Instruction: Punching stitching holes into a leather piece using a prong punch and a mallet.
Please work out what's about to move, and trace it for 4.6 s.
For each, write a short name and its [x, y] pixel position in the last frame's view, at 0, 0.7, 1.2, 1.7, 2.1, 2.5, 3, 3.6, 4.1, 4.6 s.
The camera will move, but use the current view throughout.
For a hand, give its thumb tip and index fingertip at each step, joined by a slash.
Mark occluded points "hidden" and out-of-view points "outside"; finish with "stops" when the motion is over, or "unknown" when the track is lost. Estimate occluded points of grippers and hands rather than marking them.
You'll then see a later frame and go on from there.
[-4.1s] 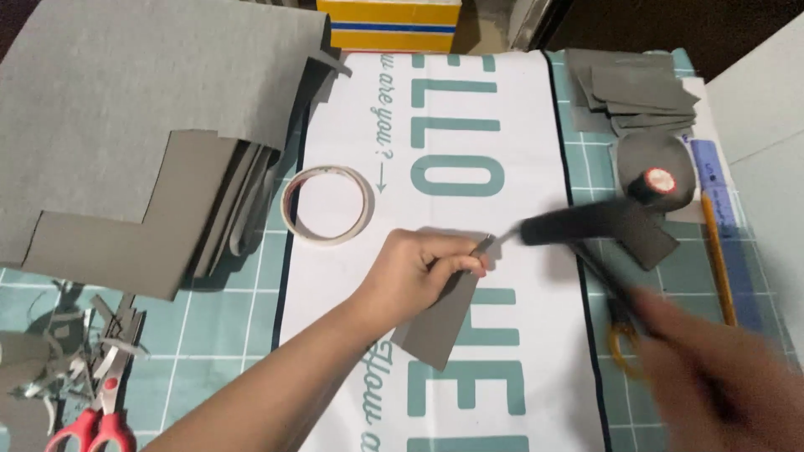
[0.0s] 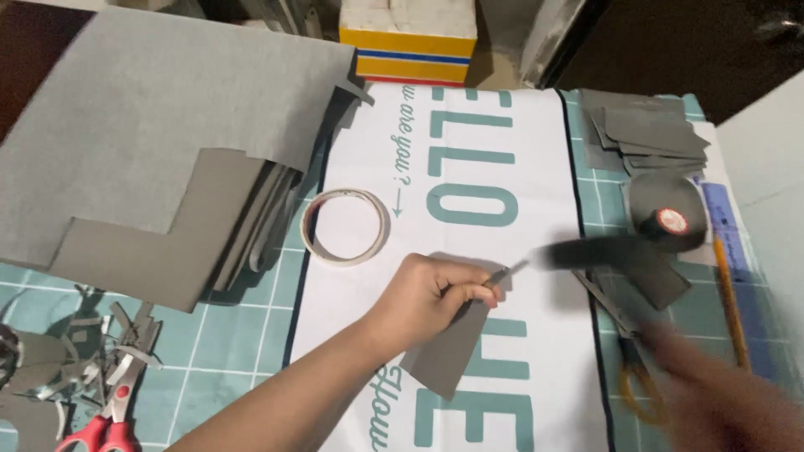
black hammer: [624, 301] [567, 303] [615, 252] [564, 206] [537, 192] [571, 175] [555, 189] [550, 190] stops
metal prong punch: [492, 280] [489, 277] [493, 276] [488, 283] [501, 255] [521, 241] [509, 251] stops
left hand: [478, 279]/[495, 299] [477, 278]/[494, 299] [483, 279]/[497, 294] [457, 309]/[462, 266] [451, 310]/[458, 301] [454, 306]/[460, 313] [451, 303]/[469, 310] stops
right hand: [657, 395]/[647, 352] [627, 349]/[610, 326] [596, 311]/[611, 302] [487, 275]/[534, 286] [483, 273]/[526, 263] [507, 250]/[552, 239] [499, 265]/[532, 256] [495, 268]/[536, 259] stops

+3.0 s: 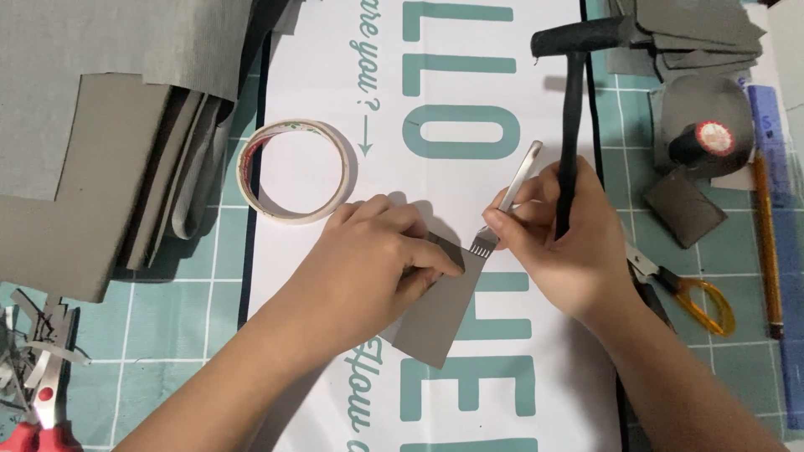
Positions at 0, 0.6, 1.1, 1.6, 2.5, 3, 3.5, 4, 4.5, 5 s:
black hammer: [572, 113] [564, 116] [556, 117] [558, 117] [554, 119] [554, 119] [551, 119] [542, 121] [522, 150] [484, 211]
metal prong punch: [509, 198] [505, 200] [504, 200] [505, 202] [506, 202] [504, 202] [505, 202] [505, 201] [503, 213] [484, 235]
left hand: [438, 270]/[459, 276] [433, 266]/[459, 275] [432, 267]/[458, 274] [431, 267]/[459, 274] [430, 266]/[460, 273] [429, 265]/[460, 274] [429, 267]/[460, 274] [429, 269]/[460, 274] [429, 269]/[459, 275] [508, 270]/[507, 231]
right hand: [496, 217]/[537, 204] [491, 221]/[543, 208] [486, 224]/[542, 211] [486, 225]/[543, 213] [488, 224]/[545, 213] [487, 225]/[544, 213] [486, 225]/[540, 210] [484, 225]/[537, 213] [479, 233]/[526, 226] [490, 257]/[508, 254]

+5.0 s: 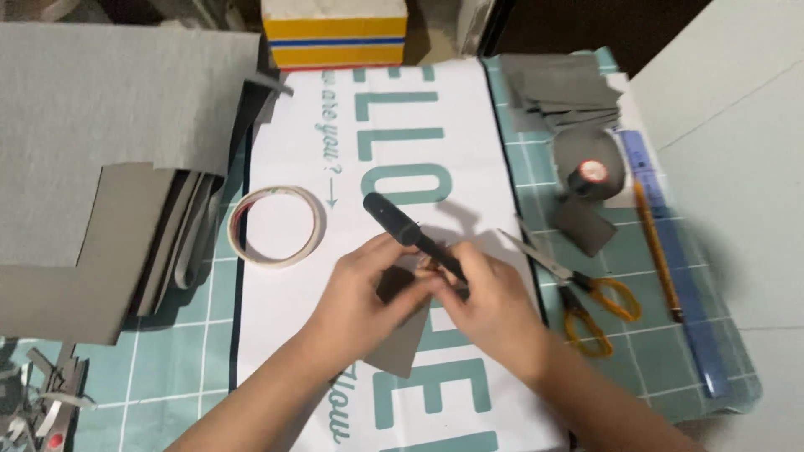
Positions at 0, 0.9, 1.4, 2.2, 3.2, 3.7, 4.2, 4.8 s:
black hammer: [427, 246] [548, 205] [655, 153] [688, 144] [679, 149] [591, 197] [502, 265] [497, 273]
metal prong punch: [425, 262] [435, 271] [434, 273] [434, 273] [435, 277] [433, 280] [437, 275] [436, 273]
left hand: [439, 283]/[434, 255] [432, 284]/[435, 275] [434, 284]/[436, 279] [430, 281]/[433, 282] [430, 283]/[432, 285] [433, 288]/[442, 280] [432, 280]/[435, 279] [431, 280]/[437, 274]
right hand: [438, 282]/[450, 277] [562, 243]/[572, 240] [586, 245]/[627, 218] [604, 214]/[645, 213] [594, 232]/[642, 225] [563, 242]/[582, 233] [520, 302]/[527, 287] [555, 231]/[560, 222]

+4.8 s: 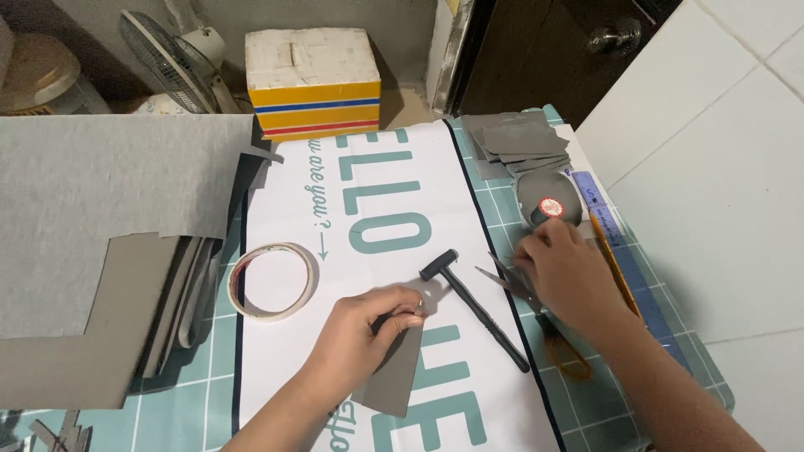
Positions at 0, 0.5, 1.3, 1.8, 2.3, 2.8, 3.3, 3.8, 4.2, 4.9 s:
black hammer: [475, 305] [475, 305] [475, 305] [475, 305] [475, 305] [475, 305] [514, 286] [497, 294] [536, 274] [551, 273]
right hand: [525, 264]/[528, 256] [561, 236]/[560, 242] [569, 236]/[570, 232] [590, 224]/[595, 232] [558, 247]/[567, 230] [472, 323]/[489, 300] [524, 321]/[520, 295] [551, 317]/[518, 292] [559, 328]/[531, 280] [557, 325]/[544, 293]

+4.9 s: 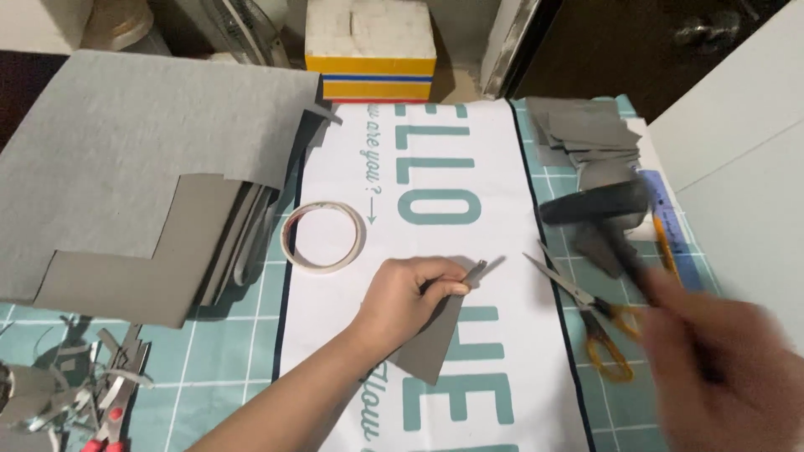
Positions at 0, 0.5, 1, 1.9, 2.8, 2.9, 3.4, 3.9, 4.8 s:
black hammer: [628, 261] [547, 285] [556, 280] [532, 301] [542, 291] [557, 286] [539, 295] [536, 300] [561, 286]
right hand: [619, 319]/[609, 284] [606, 333]/[589, 292] [613, 330]/[595, 284] [592, 336]/[585, 307] [604, 337]/[586, 302] [604, 338]/[585, 301] [578, 340]/[558, 306] [577, 337]/[563, 309] [626, 322]/[632, 359]

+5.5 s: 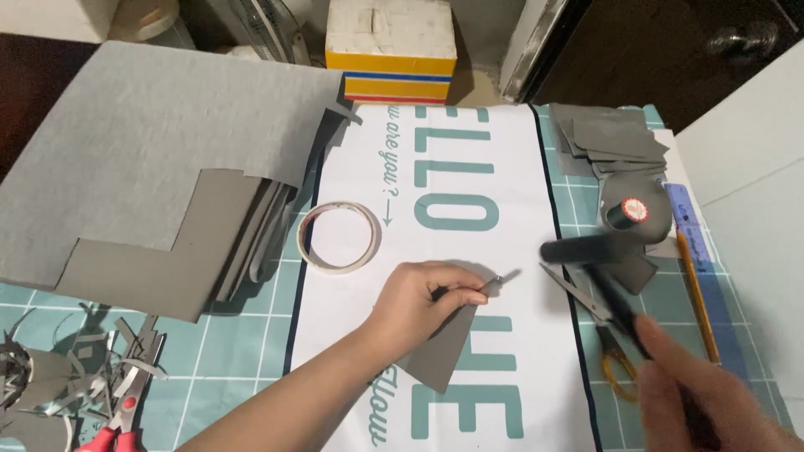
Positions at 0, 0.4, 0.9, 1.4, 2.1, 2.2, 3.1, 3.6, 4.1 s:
black hammer: [618, 304] [564, 306] [572, 313] [576, 319] [679, 331] [623, 313] [567, 314] [566, 306] [616, 312]
right hand: [640, 374]/[635, 322] [615, 350]/[614, 357] [598, 356]/[581, 332] [612, 364]/[595, 336] [671, 336]/[706, 413] [645, 318]/[670, 369] [610, 377]/[595, 335] [597, 358]/[583, 323] [643, 357]/[633, 353]

